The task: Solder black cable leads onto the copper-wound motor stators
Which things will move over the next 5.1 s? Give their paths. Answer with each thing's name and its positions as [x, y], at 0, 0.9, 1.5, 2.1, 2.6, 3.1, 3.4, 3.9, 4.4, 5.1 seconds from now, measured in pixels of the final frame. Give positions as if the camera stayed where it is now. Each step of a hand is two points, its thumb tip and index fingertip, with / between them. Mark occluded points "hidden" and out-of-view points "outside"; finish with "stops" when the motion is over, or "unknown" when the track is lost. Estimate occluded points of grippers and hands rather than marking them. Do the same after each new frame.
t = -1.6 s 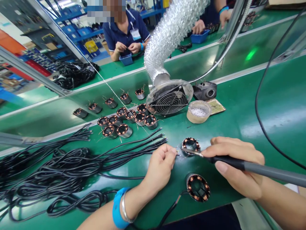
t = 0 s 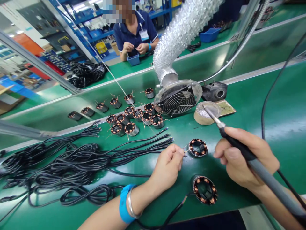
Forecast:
soldering iron: [251, 160] [212, 173] [217, 167] [224, 172] [236, 172] [219, 166] [234, 172] [267, 182] [264, 201] [248, 153]
black power cable: [84, 174] [80, 175] [82, 172] [87, 170] [89, 171] [89, 170] [88, 172] stops
left hand: [185, 148]/[181, 160] [185, 151]/[183, 165] [187, 153]/[184, 161] [185, 158]/[184, 163] [188, 157]/[184, 165] [188, 153]/[185, 160] [190, 153]/[186, 163] stops
right hand: [228, 147]/[230, 129] [196, 158]/[186, 155] [198, 154]/[192, 151] [204, 157]/[196, 152] [212, 159]/[205, 150] [201, 152]/[194, 148] [212, 158]/[203, 147] [234, 171]/[223, 164] [229, 181]/[217, 175] [227, 140]/[223, 131]

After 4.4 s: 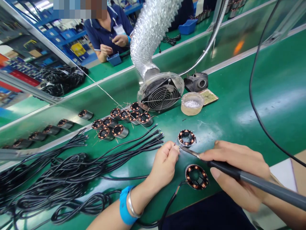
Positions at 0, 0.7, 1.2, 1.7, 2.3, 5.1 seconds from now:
soldering iron: [241, 176] [228, 135] [230, 134] [202, 147] [202, 150] hidden
black power cable: [72, 185] [70, 185] [67, 186] [67, 181] [65, 180] [72, 189]
left hand: [179, 144]/[178, 156] [178, 144]/[176, 156] [177, 145]/[177, 155] [176, 144]/[173, 150] [179, 146]/[174, 150] [67, 186]/[74, 176]
right hand: [213, 164]/[201, 161] [210, 126]/[206, 119] [208, 124]/[203, 117] [185, 143]/[182, 143] [184, 144]/[182, 145] unknown

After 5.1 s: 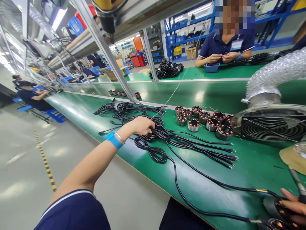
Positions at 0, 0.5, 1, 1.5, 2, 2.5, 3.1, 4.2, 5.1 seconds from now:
soldering iron: hidden hidden hidden [213, 87] [220, 89] [293, 184] outside [301, 220] [297, 216]
copper-wound stator: hidden hidden hidden [210, 93] [209, 91] [219, 91] stops
copper-wound stator: [278, 226] [238, 148] [221, 115] [211, 95] [208, 93] [212, 93] stops
black power cable: [153, 133] [147, 148] [135, 79] [179, 82] [174, 85] stops
black power cable: [153, 152] [154, 154] [141, 83] [182, 85] [176, 87] stops
copper-wound stator: [182, 119] [182, 119] [182, 119] [182, 119] [182, 119] [180, 122] [247, 182] [276, 200] [272, 202]
copper-wound stator: [180, 111] [180, 111] [180, 111] [180, 111] [179, 111] [178, 115] [238, 160] [256, 162] [256, 162]
left hand: [151, 130]/[153, 127] [138, 151]/[142, 148] [122, 82]/[121, 77] [165, 84]/[166, 83] [179, 112]/[177, 110] [179, 120]/[175, 119] [244, 171]/[233, 166] [248, 178]/[237, 182] [259, 200]/[246, 193]

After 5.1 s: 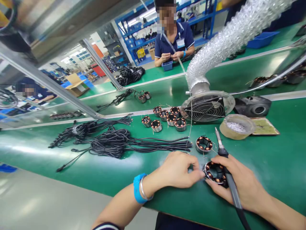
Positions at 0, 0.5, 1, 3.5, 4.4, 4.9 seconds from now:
soldering iron: [229, 179] [229, 177] [230, 176] [242, 178] [234, 176] [232, 173]
copper-wound stator: [216, 174] [216, 175] [217, 173] [221, 174] [214, 167] [217, 167]
left hand: [206, 178]/[199, 176] [210, 169]/[206, 174] [207, 181]/[204, 167] unknown
right hand: [212, 176]/[212, 162] [211, 175]/[211, 162] [212, 176]/[213, 162] [218, 177]/[218, 158] [207, 164]/[204, 160] [207, 163]/[209, 155]

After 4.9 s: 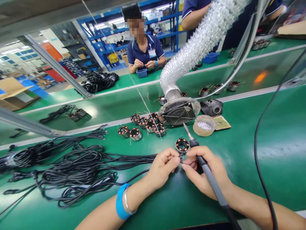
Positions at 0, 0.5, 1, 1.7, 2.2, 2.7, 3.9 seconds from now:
soldering iron: [207, 169] [200, 175] [208, 169] [213, 168] [214, 182] [211, 175] [205, 181]
black power cable: [86, 188] [88, 189] [88, 187] [76, 193] [80, 199] [81, 194] [92, 183]
left hand: [182, 157]/[177, 163] [183, 171]/[184, 176] [182, 170]/[178, 176] [149, 151]/[148, 155] [184, 171]/[183, 172] [190, 176]/[187, 168] [189, 170]/[182, 173]
right hand: [187, 165]/[187, 158] [183, 163]/[176, 163] [191, 159]/[185, 156] [193, 157]/[191, 154] [189, 166]/[185, 167] [193, 163]/[189, 166] [192, 170]/[181, 164]

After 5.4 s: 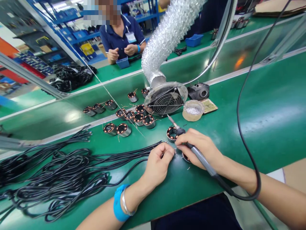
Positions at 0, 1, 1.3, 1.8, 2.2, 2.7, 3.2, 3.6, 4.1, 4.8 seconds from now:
soldering iron: [196, 152] [235, 153] [233, 152] [230, 174] [240, 174] [232, 167] [205, 161] [206, 168] [203, 158] [244, 162]
black power cable: [79, 198] [80, 194] [82, 192] [83, 192] [83, 192] [82, 192] [82, 192] [81, 192] [81, 194] [83, 196]
left hand: [174, 149]/[172, 156] [173, 150]/[172, 157] [173, 151]/[172, 158] [174, 150]/[172, 158] [173, 151]/[173, 158] [174, 151]/[173, 158] [177, 152]/[174, 160] [182, 155]/[175, 160] [179, 152]/[174, 158] [179, 153]/[175, 158]
right hand: [181, 144]/[178, 146] [211, 150]/[204, 146] [209, 150]/[202, 147] [209, 164]/[196, 160] [215, 163]/[202, 158] [204, 154]/[195, 147] [184, 151]/[178, 153] [186, 153]/[178, 154] [186, 150]/[180, 146] [219, 158]/[211, 152]

